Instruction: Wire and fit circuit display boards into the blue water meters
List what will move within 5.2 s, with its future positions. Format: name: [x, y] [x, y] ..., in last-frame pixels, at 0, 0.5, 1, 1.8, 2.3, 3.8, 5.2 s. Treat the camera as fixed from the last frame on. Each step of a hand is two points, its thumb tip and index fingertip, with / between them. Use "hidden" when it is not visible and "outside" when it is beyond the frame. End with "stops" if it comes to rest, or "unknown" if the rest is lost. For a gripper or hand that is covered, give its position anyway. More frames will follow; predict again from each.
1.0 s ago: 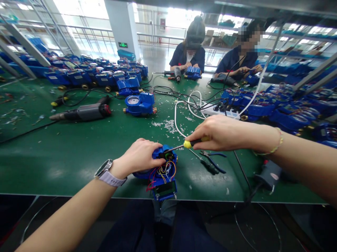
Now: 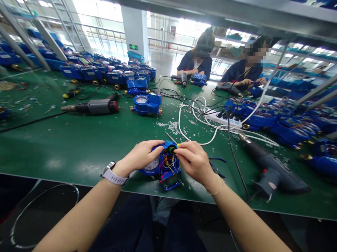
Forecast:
red and black wire with connector: hidden hidden hidden [189, 140] [175, 137] [143, 139] [143, 139]
left hand: [164, 147]/[165, 143] [162, 149]/[165, 144] [162, 147]/[166, 143] [164, 151]/[166, 143] [168, 156]/[167, 143] [167, 150]/[165, 143] [166, 151]/[165, 144]
right hand: [178, 152]/[174, 150] [167, 161]/[166, 162] [162, 164]/[161, 169] [184, 142]/[181, 143] [177, 143]/[170, 147] [174, 160]/[171, 159] [173, 173]/[169, 171]

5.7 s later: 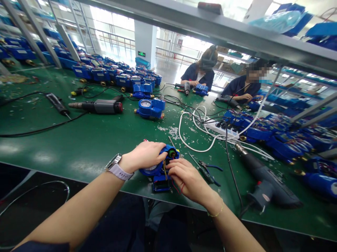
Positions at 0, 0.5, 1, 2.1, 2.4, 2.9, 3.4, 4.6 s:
blue water meter: [159, 165] [160, 166] [160, 165] [159, 165] [160, 165] [160, 165] [169, 159] [176, 160]
left hand: [167, 153]/[168, 146] [170, 161]/[173, 144] [170, 159]/[172, 146] [171, 159]/[171, 146] [170, 159]/[171, 146] [172, 161]/[171, 148] [168, 168]/[172, 146] [176, 170]/[175, 148]
right hand: [172, 175]/[168, 178] [179, 173]/[169, 173] [192, 154]/[186, 158] [194, 157]/[188, 167] [179, 161]/[183, 171] [179, 165]/[181, 174] [169, 161]/[171, 168] [183, 170]/[183, 178]

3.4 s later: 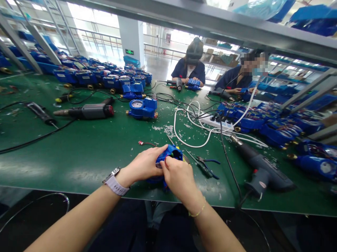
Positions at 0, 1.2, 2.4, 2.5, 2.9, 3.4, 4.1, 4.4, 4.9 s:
blue water meter: [165, 159] [173, 159] [174, 162] [174, 162] [174, 162] [176, 163] [163, 154] stops
green battery with leads: hidden hidden hidden hidden hidden hidden [176, 197] [152, 179] [129, 135]
left hand: [165, 169]/[167, 145] [173, 169]/[171, 147] [171, 173]/[174, 148] [171, 173]/[174, 147] [173, 174]/[174, 147] [175, 175]/[176, 149] [183, 215]/[190, 177] [157, 184]/[163, 181] [130, 131]/[135, 133]
right hand: [166, 161]/[168, 168] [181, 168]/[182, 176] [176, 179]/[177, 163] [175, 179]/[177, 162] [186, 177]/[180, 167] [188, 182]/[181, 172] [201, 206]/[186, 206] [191, 192]/[189, 173] [196, 186]/[196, 178]

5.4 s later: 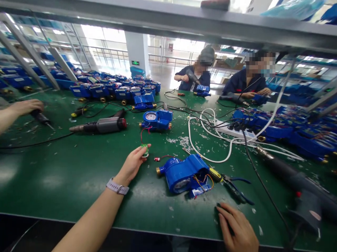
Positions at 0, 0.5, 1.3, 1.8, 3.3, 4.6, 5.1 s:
green battery with leads: [144, 150] [153, 159] [128, 150] [158, 170] [163, 213] [179, 219] [178, 232]
red and black wire with connector: [162, 157] [168, 153] [134, 139] [128, 141] stops
blue-handled cutting pliers: [234, 185] [234, 185] [234, 185] [234, 185] [236, 183] [230, 201] [189, 223]
left hand: [147, 147]/[151, 148] [157, 161]/[157, 161] [125, 137]/[132, 147] [160, 170]/[160, 165] [164, 213]/[162, 207] [182, 225]/[181, 211] [183, 238]/[182, 221]
right hand: [221, 218]/[218, 210] [218, 216]/[217, 210] [219, 217]/[217, 210] [188, 208]/[185, 198] [236, 199]/[230, 194] [249, 216]/[233, 197] [216, 251]/[205, 226]

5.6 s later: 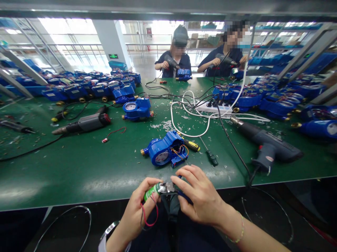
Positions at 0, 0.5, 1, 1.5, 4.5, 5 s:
green battery with leads: [153, 191] [151, 191] [151, 190] [142, 185] hidden hidden
blue-handled cutting pliers: [172, 188] [169, 190] [170, 192] [182, 184] [210, 156] [210, 156]
left hand: [159, 190]/[161, 185] [156, 190]/[158, 185] [154, 191]/[158, 184] [142, 186]/[145, 177] unknown
right hand: [182, 194]/[171, 180] [179, 195]/[170, 183] [175, 198]/[166, 202] [188, 180]/[177, 184] unknown

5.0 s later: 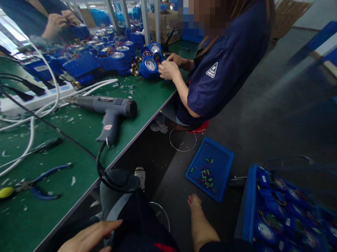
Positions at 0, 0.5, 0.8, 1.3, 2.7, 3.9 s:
right hand: [187, 182]/[189, 180] [157, 176]/[158, 177] [121, 200]/[127, 198] outside outside outside

